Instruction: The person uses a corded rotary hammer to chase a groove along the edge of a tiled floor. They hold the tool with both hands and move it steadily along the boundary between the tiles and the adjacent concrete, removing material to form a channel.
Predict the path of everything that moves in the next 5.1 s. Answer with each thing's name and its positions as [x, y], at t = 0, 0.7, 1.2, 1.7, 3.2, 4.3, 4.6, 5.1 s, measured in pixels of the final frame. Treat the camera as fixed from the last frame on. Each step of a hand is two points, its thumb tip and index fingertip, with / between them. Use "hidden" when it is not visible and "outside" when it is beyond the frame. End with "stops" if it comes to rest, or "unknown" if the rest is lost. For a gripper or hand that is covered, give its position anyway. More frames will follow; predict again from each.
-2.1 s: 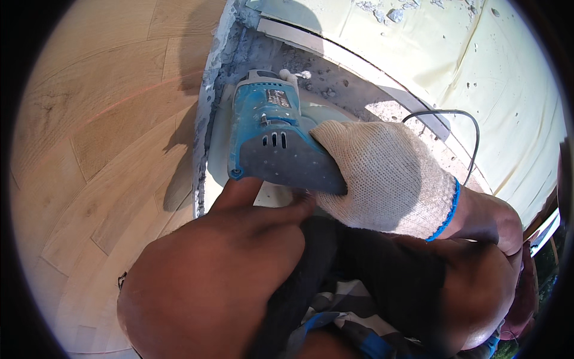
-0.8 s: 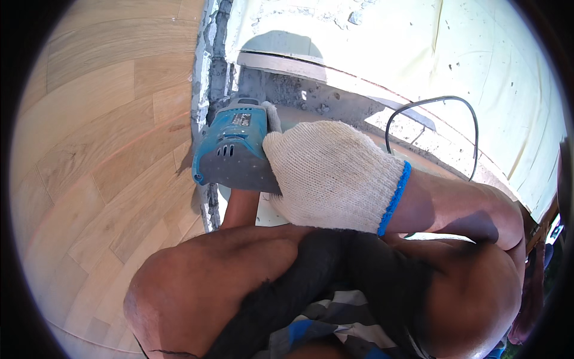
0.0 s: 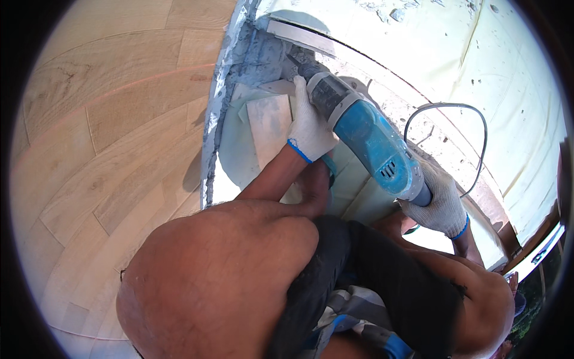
blue corded rotary hammer: [366, 136] [395, 174] [396, 181] [392, 178] [387, 173] [450, 187] [455, 183] [432, 164]
left hand: [295, 78]/[342, 80] [363, 104]/[398, 126] [378, 121]/[403, 146] [380, 122]/[398, 147] [379, 123]/[401, 146] [421, 59]/[400, 66] [403, 96]/[366, 94] [391, 109]/[413, 116]
right hand: [404, 199]/[403, 167] [432, 238]/[431, 198] [421, 244]/[419, 208] [404, 256]/[410, 218] [456, 276]/[456, 268] [478, 207]/[474, 174] [468, 198]/[465, 175] [442, 225]/[444, 203]

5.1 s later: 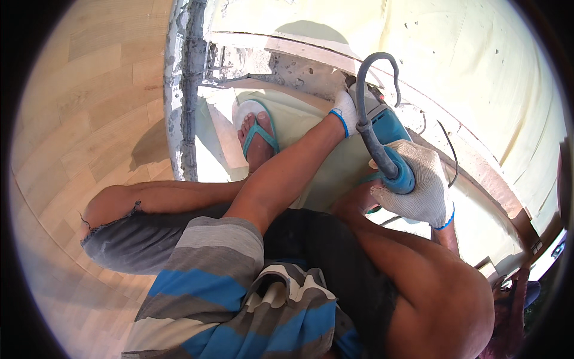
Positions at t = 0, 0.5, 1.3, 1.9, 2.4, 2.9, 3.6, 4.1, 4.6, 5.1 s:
blue corded rotary hammer: [386, 127] [354, 103] [349, 93] [339, 91] [342, 90] [333, 92] [329, 92] [339, 90] [323, 95] [340, 91]
left hand: [348, 83]/[371, 85] [286, 73]/[314, 62] [320, 91]/[312, 80] [309, 88]/[298, 81] [289, 52]/[306, 60] [293, 57]/[299, 65] [290, 58]/[295, 68] [297, 51]/[310, 62] [278, 78]/[291, 72] [310, 90]/[300, 83]
right hand: [390, 192]/[384, 162] [377, 163]/[376, 136] [375, 132]/[374, 112] [371, 122]/[369, 110] [373, 123]/[370, 110] [369, 121]/[368, 108] [348, 112]/[358, 108] [356, 102]/[358, 112] stops

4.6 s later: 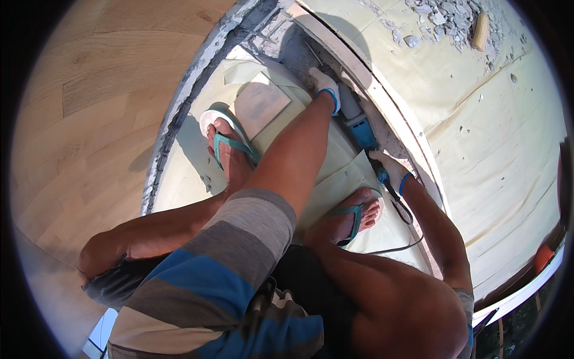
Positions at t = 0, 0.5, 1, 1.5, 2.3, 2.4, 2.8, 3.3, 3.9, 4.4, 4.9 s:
blue corded rotary hammer: [359, 128] [375, 136] [379, 139] [382, 136] [382, 137] [382, 137] [380, 136] [379, 138] [378, 135] [371, 131] [391, 158]
left hand: [329, 84]/[340, 86] [347, 114]/[341, 101] [354, 109]/[348, 99] [357, 107]/[350, 97] [355, 108]/[347, 99] [356, 107]/[348, 97] [357, 105]/[350, 93] [353, 112]/[347, 102] [350, 108]/[344, 95] [348, 104]/[346, 92] [367, 127]/[368, 116]
right hand: [383, 157]/[380, 165] [383, 155]/[382, 165] [382, 173]/[382, 171] [387, 173]/[385, 166] [386, 167]/[383, 163] [385, 166]/[382, 164] [386, 155]/[385, 160] [388, 160]/[387, 156] [384, 159]/[386, 158] [379, 155]/[387, 153] [397, 175]/[396, 176]

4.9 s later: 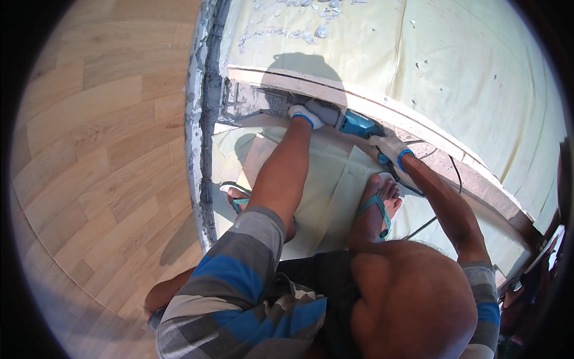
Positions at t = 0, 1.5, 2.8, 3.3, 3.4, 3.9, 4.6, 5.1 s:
blue corded rotary hammer: [356, 124] [323, 119] [315, 119] stops
left hand: [319, 117]/[313, 106] [295, 122]/[286, 109] [288, 123]/[276, 110] [284, 124]/[269, 111] [285, 122]/[271, 110] [286, 119]/[274, 106] [287, 118]/[280, 106] [285, 120]/[273, 109]
right hand: [368, 139]/[369, 138] [346, 132]/[352, 128] [338, 133]/[343, 137] [335, 133]/[343, 141] [334, 131]/[341, 141] [337, 131]/[342, 137] [340, 132]/[348, 138] [338, 125]/[346, 139]

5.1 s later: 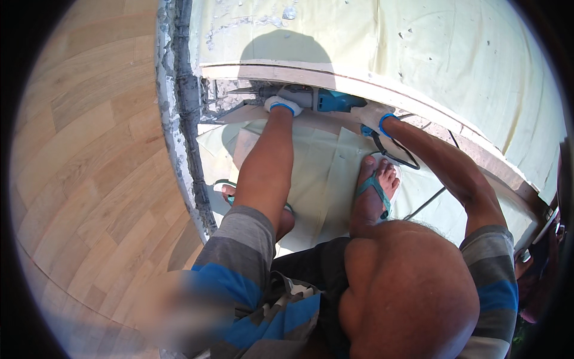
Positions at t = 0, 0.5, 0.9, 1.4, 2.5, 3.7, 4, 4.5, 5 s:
blue corded rotary hammer: [331, 101] [332, 99] [329, 100] [328, 102] [349, 108] [343, 103] [350, 101] [344, 99] [336, 98]
left hand: [303, 104]/[292, 93] [299, 105]/[290, 97] [297, 102]/[289, 95] [294, 108]/[283, 101] [313, 108]/[306, 101] [308, 104]/[299, 96] [315, 106]/[306, 99] [311, 107]/[300, 103] [306, 107]/[292, 101]
right hand: [354, 110]/[362, 125] [352, 110]/[362, 123] [352, 106]/[364, 125] [350, 112]/[362, 126] [367, 125]/[375, 134] [363, 123]/[368, 122] [367, 113]/[373, 118] [362, 112]/[368, 118] [358, 108]/[369, 120]

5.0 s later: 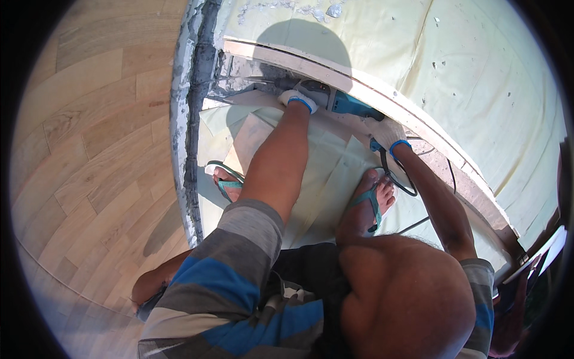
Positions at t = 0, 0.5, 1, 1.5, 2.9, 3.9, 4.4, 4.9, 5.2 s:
blue corded rotary hammer: [346, 104] [357, 108] [352, 110] [352, 108] [355, 109] [360, 108] [378, 109] [381, 113] [346, 104]
left hand: [314, 105]/[300, 97] [327, 105]/[313, 92] [320, 108]/[309, 95] [319, 108]/[305, 97] [327, 110]/[311, 94] [292, 81]/[314, 76] [315, 77]/[336, 73] [349, 99]/[335, 87] [312, 94]/[297, 86]
right hand: [367, 119]/[374, 133] [375, 123]/[379, 131] [366, 132]/[376, 133] [369, 123]/[378, 133] [373, 128]/[380, 132] [376, 128]/[379, 134] [389, 137]/[394, 139] [389, 136]/[396, 145] [363, 131]/[369, 129]

